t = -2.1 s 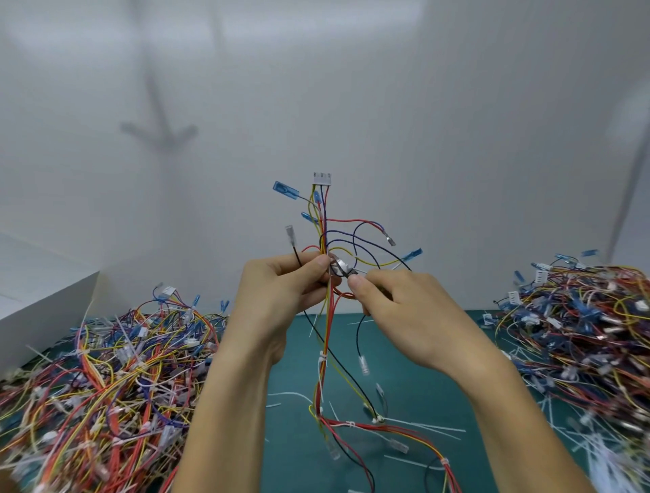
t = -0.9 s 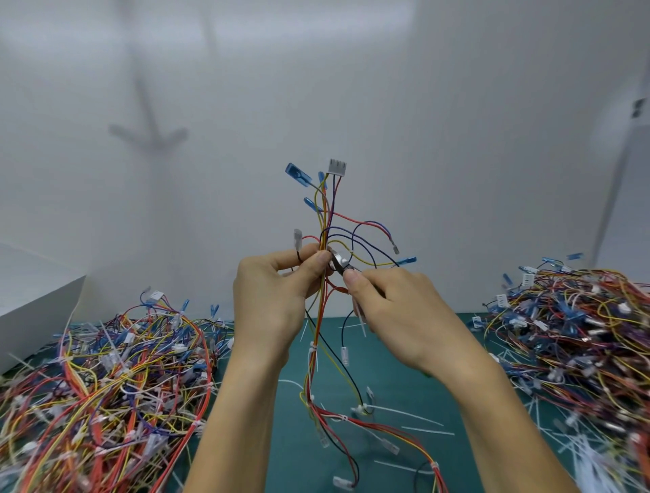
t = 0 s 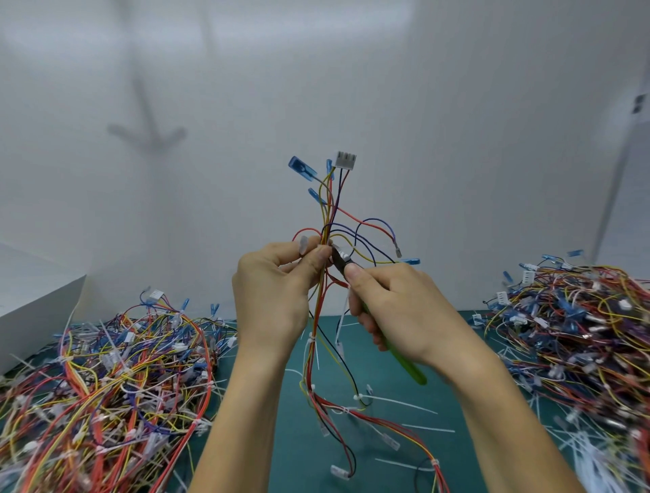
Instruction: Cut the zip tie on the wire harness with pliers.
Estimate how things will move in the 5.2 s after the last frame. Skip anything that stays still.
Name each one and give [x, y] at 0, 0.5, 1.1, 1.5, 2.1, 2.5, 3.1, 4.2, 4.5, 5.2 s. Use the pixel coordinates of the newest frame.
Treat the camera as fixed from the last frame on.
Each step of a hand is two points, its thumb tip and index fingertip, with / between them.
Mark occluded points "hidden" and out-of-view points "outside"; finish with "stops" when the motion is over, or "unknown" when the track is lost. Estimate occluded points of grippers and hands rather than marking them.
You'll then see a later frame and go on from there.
multicolored wire harness: [322, 291] [320, 289] [320, 290] [291, 297] [296, 300] [323, 297] [296, 298] stops
green-handled cutting pliers: [366, 305] [369, 305] [369, 306] [368, 313] [377, 277] [387, 275] [383, 278] [369, 300] stops
left hand: [327, 245]/[324, 236] [324, 243]/[331, 231] [326, 244]/[326, 230] [291, 242]/[290, 245] [295, 249]/[293, 256] [334, 259]/[328, 248] [311, 273]/[295, 253] [316, 278]/[301, 256] [317, 276]/[301, 255] [320, 271]/[306, 245]
right hand: [346, 260]/[355, 315] [348, 261]/[352, 315] [346, 263]/[348, 319] [345, 273]/[349, 322] [337, 258]/[346, 292] [351, 274]/[362, 288] [347, 253]/[350, 289] [331, 287]/[355, 302] [331, 288]/[362, 308] [333, 284]/[373, 315]

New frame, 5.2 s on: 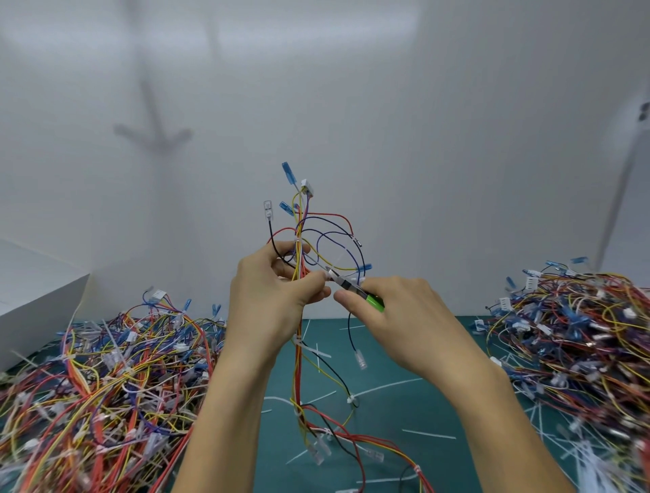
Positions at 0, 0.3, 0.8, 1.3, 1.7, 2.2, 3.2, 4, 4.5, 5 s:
multicolored wire harness: [301, 305] [303, 304] [307, 303] [312, 301] [313, 302] [294, 310] [289, 317] [306, 315] [333, 303] [342, 302]
green-handled cutting pliers: [376, 303] [377, 303] [378, 302] [378, 303] [379, 303] [378, 309] [379, 319] [357, 304] [363, 285] [371, 277]
left hand: [323, 274]/[309, 248] [327, 273]/[313, 245] [331, 269]/[318, 242] [335, 265]/[320, 237] [334, 266]/[322, 236] [320, 282]/[312, 254] [321, 295]/[312, 266] [294, 255]/[280, 243] [309, 262]/[269, 234] [327, 261]/[339, 283]
right hand: [335, 287]/[375, 319] [336, 285]/[372, 323] [337, 282]/[366, 322] [337, 278]/[363, 323] [336, 278]/[366, 325] [333, 294]/[378, 328] [332, 308]/[369, 344] [315, 319]/[310, 315] [320, 277]/[326, 291] [335, 263]/[331, 275]

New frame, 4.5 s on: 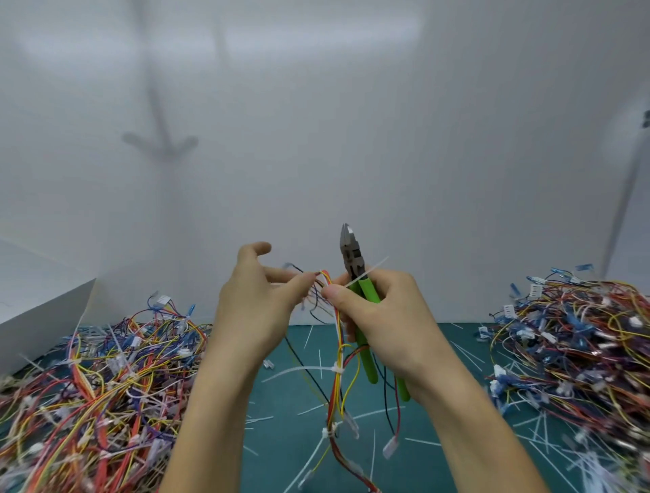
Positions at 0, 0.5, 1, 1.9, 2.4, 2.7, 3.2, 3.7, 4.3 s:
multicolored wire harness: [335, 310] [345, 309] [348, 311] [327, 310] [326, 309] [328, 310] [332, 313] [317, 320] [319, 324]
green-handled cutting pliers: [366, 293] [373, 284] [380, 283] [373, 298] [372, 301] [375, 299] stops
left hand: [311, 269]/[272, 241] [330, 269]/[342, 291] [347, 291]/[352, 277] [328, 276]/[325, 258] [328, 274]/[326, 256] [329, 273]/[326, 255] [338, 277]/[333, 259] [322, 278]/[331, 266] [325, 285]/[332, 274]
right hand: [323, 284]/[329, 298] [338, 271]/[334, 282] [343, 259]/[340, 268] [341, 277]/[361, 310] [332, 277]/[360, 315] [337, 276]/[358, 311] [343, 274]/[358, 313] [336, 276]/[369, 314] [341, 286]/[375, 319]

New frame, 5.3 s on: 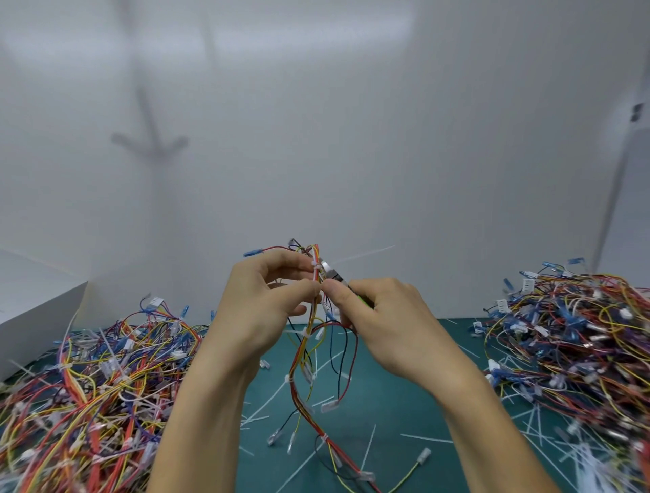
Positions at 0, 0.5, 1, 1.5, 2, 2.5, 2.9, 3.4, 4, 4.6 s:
multicolored wire harness: [311, 320] [306, 319] [306, 315] [312, 310] [322, 311] [326, 310] [311, 321] [311, 327] stops
green-handled cutting pliers: [366, 304] [358, 312] [383, 289] [363, 289] [374, 286] [381, 284] [366, 305] stops
left hand: [318, 284]/[318, 267] [315, 282]/[320, 264] [300, 267]/[298, 257] [309, 264]/[304, 237] [326, 289]/[345, 282] [329, 281]/[331, 275] [315, 276]/[314, 272] [313, 278]/[314, 274] [319, 281]/[323, 279] [321, 284]/[330, 280]
right hand: [325, 278]/[355, 328] [322, 270]/[335, 331] [350, 247]/[344, 290] [319, 287]/[332, 298] [343, 278]/[362, 302] [340, 263]/[367, 292] [332, 289]/[359, 292] [322, 289]/[354, 297] [323, 292]/[348, 297] [324, 292]/[371, 313]

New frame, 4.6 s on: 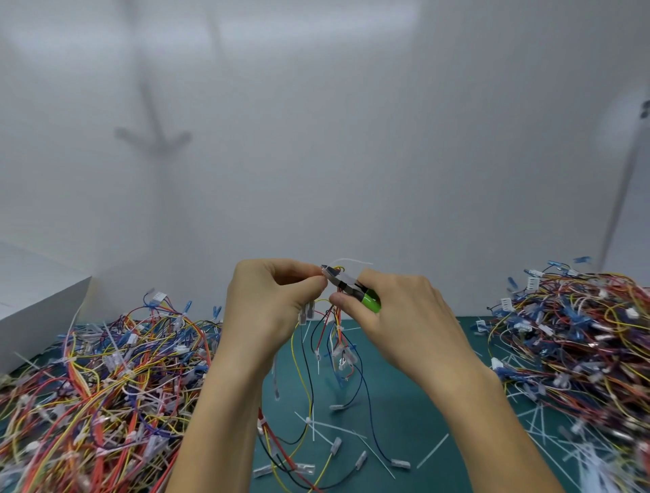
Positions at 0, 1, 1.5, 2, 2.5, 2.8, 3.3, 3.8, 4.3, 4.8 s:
multicolored wire harness: [317, 325] [318, 326] [319, 324] [319, 322] [318, 323] [314, 316] [320, 327] [334, 320] [336, 325] [340, 325]
green-handled cutting pliers: [372, 302] [373, 303] [370, 307] [368, 308] [368, 306] [377, 290] [357, 294] [374, 286] [372, 297] [371, 297]
left hand: [325, 280]/[334, 276] [327, 282]/[336, 277] [323, 278]/[330, 271] [323, 277]/[330, 271] [324, 274]/[328, 266] [323, 265]/[317, 252] [319, 257]/[310, 237] [333, 258]/[351, 260] [322, 254]/[337, 260] [320, 256]/[334, 265]
right hand: [328, 288]/[375, 310] [331, 292]/[375, 312] [329, 289]/[358, 322] [327, 290]/[348, 324] [324, 279]/[342, 326] [333, 278]/[337, 305] [311, 293]/[327, 315] [331, 273]/[341, 298] [330, 274]/[370, 316] [327, 271]/[359, 316]

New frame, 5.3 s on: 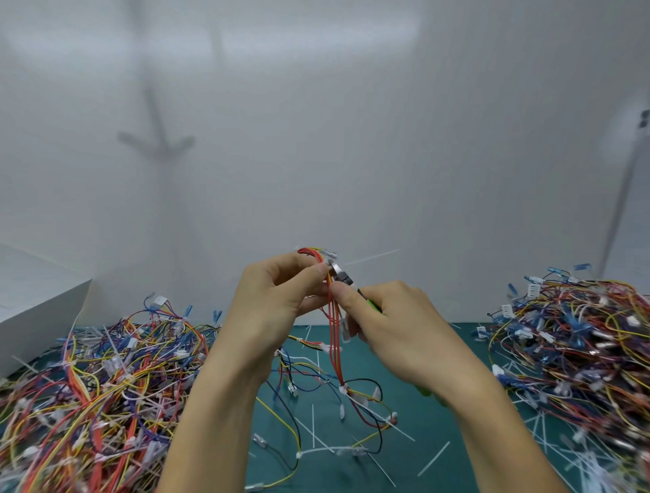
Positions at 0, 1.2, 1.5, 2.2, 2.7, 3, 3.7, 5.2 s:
multicolored wire harness: [334, 335] [330, 335] [332, 336] [331, 336] [328, 336] [325, 335] [347, 327] [344, 316]
green-handled cutting pliers: [372, 306] [372, 320] [374, 320] [376, 319] [371, 318] [374, 305] [396, 278] [380, 299]
left hand: [324, 264]/[332, 277] [324, 264]/[332, 272] [324, 265]/[332, 272] [324, 265]/[332, 274] [323, 262]/[336, 267] [320, 266]/[332, 273] [340, 277]/[361, 294] [327, 260]/[325, 251]
right hand: [331, 279]/[355, 333] [331, 275]/[346, 340] [331, 276]/[349, 340] [330, 278]/[350, 342] [334, 271]/[341, 340] [351, 255]/[331, 315] [357, 266]/[358, 279] [335, 275]/[371, 318]

